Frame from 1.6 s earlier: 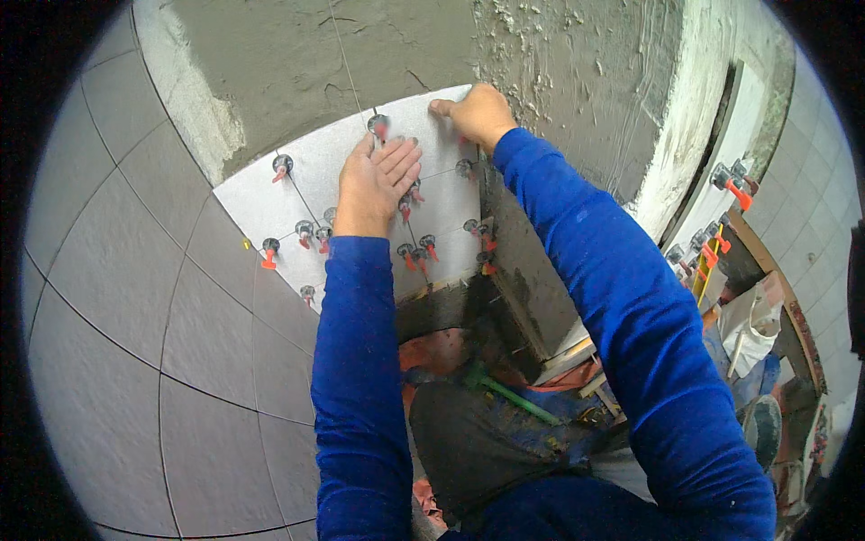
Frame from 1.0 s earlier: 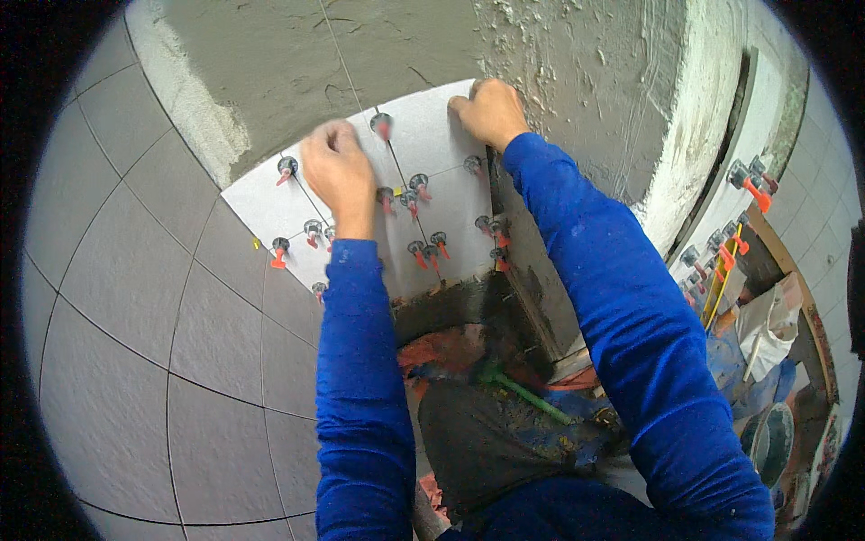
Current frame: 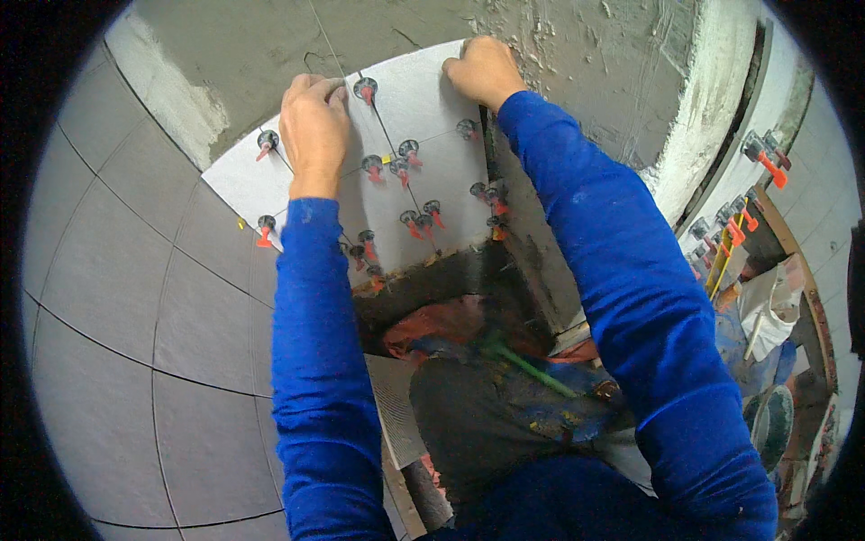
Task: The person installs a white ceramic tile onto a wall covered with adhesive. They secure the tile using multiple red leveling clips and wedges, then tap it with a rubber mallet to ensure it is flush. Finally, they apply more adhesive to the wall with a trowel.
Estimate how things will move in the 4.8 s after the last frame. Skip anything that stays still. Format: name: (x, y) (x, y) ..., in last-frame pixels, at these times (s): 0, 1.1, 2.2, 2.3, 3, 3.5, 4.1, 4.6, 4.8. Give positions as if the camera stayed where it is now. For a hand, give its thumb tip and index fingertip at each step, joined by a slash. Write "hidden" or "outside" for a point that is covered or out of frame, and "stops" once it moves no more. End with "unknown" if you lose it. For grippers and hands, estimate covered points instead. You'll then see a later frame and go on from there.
left hand: (342, 91)/(338, 83) (462, 132)/(451, 132) (447, 137)/(455, 147) (446, 138)/(456, 146) (412, 171)/(428, 169) (376, 186)/(390, 181) (365, 158)/(381, 158) (353, 94)/(379, 95) (356, 94)/(377, 92)
right hand: (450, 65)/(466, 64) (437, 158)/(432, 154) (457, 136)/(458, 144) (457, 136)/(458, 144) (433, 69)/(468, 43) (446, 69)/(464, 35) (440, 72)/(459, 29) (449, 67)/(451, 32) (445, 68)/(449, 37)

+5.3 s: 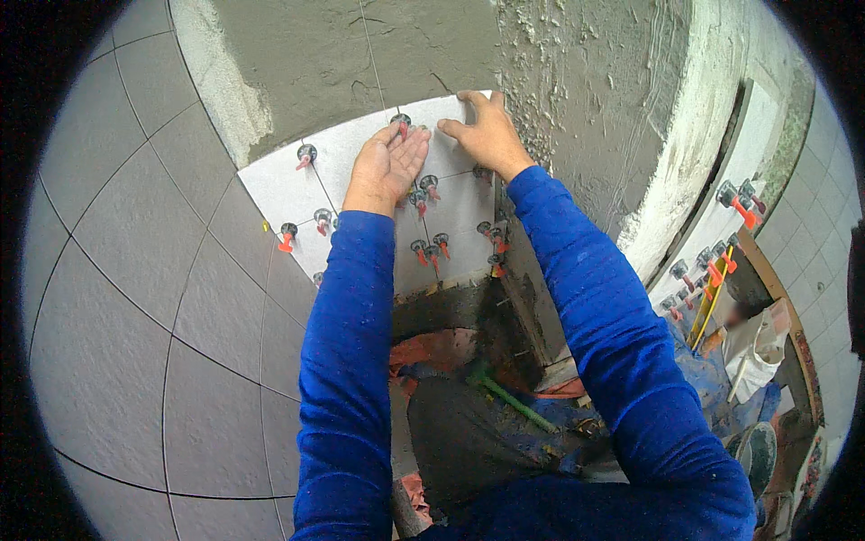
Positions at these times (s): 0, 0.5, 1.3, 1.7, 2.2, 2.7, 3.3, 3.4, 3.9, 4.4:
left hand: (394, 126)/(406, 127) (394, 123)/(409, 128) (395, 126)/(408, 95) (398, 129)/(406, 100) (398, 130)/(404, 108) (399, 129)/(406, 107) (396, 132)/(402, 112) (397, 133)/(401, 113) (389, 131)/(394, 123) (365, 149)/(368, 138)
right hand: (442, 125)/(466, 94) (452, 120)/(469, 97) (464, 116)/(481, 98) (401, 132)/(418, 136) (399, 133)/(411, 140) (401, 136)/(410, 136) (397, 140)/(417, 139) (398, 141)/(418, 143) (398, 154)/(406, 153) (418, 144)/(430, 152)

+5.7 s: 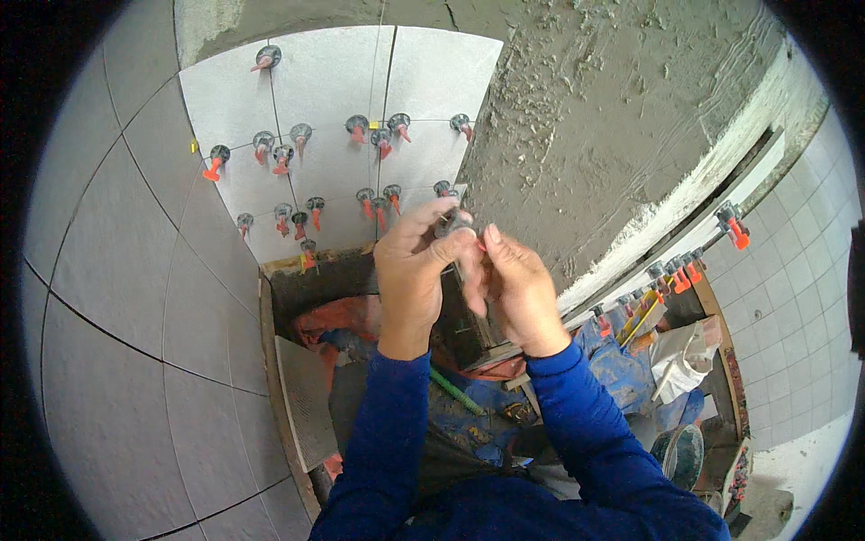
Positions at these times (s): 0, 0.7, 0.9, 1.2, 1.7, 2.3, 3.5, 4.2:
grey tile leveling clip with red handle: (459, 227) (438, 213) (448, 219) (428, 94) (413, 54) (401, 44) (393, 54) (390, 55)
left hand: (462, 230)/(449, 200) (443, 221)/(427, 194) (445, 220)/(436, 190) (416, 135)/(410, 120) (398, 160)/(407, 151) (375, 170)/(385, 161) (377, 59)/(420, 48) (363, 65)/(391, 67)
right hand: (486, 234)/(471, 257) (465, 222)/(459, 233) (475, 204)/(458, 235) (438, 113)/(435, 129) (423, 66)/(424, 82) (403, 53)/(416, 66) (396, 58)/(398, 54) (387, 63)/(384, 80)

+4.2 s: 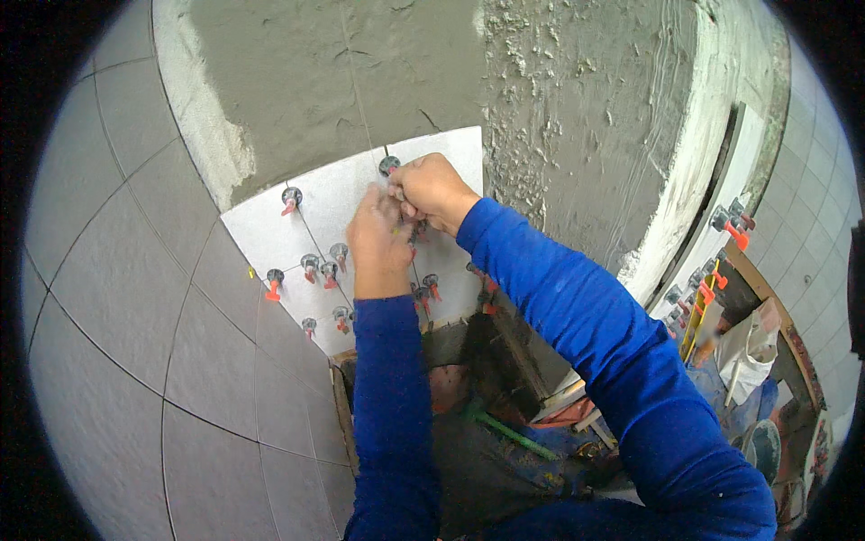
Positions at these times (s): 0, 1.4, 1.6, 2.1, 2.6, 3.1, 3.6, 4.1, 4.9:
grey tile leveling clip with red handle: (391, 168) (413, 201) (417, 189) (400, 166) (393, 168) (430, 254) (404, 167) (436, 273) (463, 271)
left hand: (372, 180)/(396, 175) (409, 209)/(432, 202) (413, 212)/(424, 206) (456, 315)/(469, 317) (456, 320)/(472, 324) (411, 258)/(415, 235) (406, 277)/(409, 256) (436, 286)/(413, 265) (459, 282)/(443, 270)
right hand: (390, 176)/(392, 192) (432, 207)/(425, 229) (431, 196)/(432, 212) (412, 177)/(420, 179) (403, 172)/(413, 177) (446, 261)/(443, 273) (416, 173)/(420, 187) (456, 273)/(453, 269) (477, 274)/(484, 271)

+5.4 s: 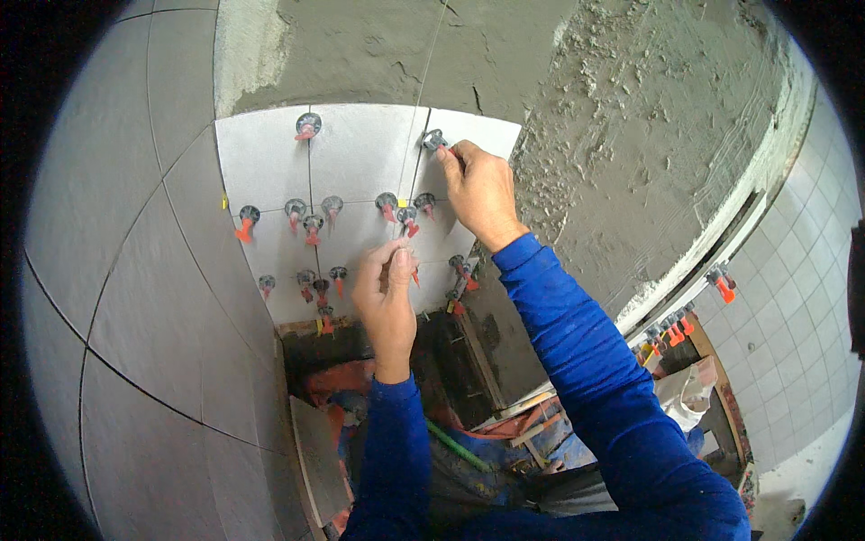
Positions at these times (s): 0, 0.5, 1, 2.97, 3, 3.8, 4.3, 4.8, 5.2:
grey tile leveling clip with red handle: (435, 142) (427, 132) (421, 134) (408, 134) (408, 134) (415, 133) stops
left hand: (401, 253)/(403, 245) (390, 258)/(396, 251) (377, 204)/(404, 199) (398, 131)/(431, 135) (397, 131)/(431, 134) (399, 121)/(413, 132) (397, 123)/(414, 132) (398, 131)/(424, 134) (402, 128)/(424, 129)
right hand: (441, 154)/(454, 163) (431, 140)/(443, 150) (419, 139)/(410, 148) (405, 139)/(407, 150) (405, 138)/(406, 149) (484, 136)/(515, 132) (469, 134)/(503, 130) (467, 140)/(497, 125) (430, 135)/(448, 147)

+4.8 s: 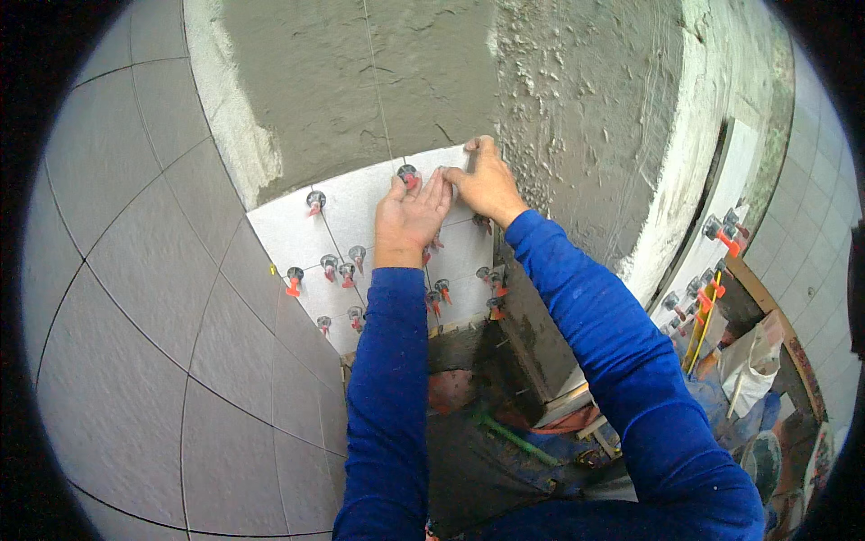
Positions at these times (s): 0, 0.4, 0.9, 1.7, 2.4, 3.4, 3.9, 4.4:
grey tile leveling clip with red handle: (408, 176) (408, 173) (410, 175) (411, 172) (412, 169) (437, 216) (454, 248) (527, 376)
left hand: (394, 178)/(416, 174) (396, 175)/(415, 170) (402, 176)/(420, 171) (400, 171)/(423, 161) (406, 162)/(424, 155) (396, 163)/(411, 163) (453, 257)/(464, 253) (525, 374)/(538, 359)
right hand: (450, 169)/(475, 145) (414, 178)/(437, 180) (460, 148)/(486, 137) (410, 179)/(425, 183) (409, 179)/(419, 179) (403, 191)/(411, 186) (473, 273)/(476, 259) (547, 380)/(528, 394)

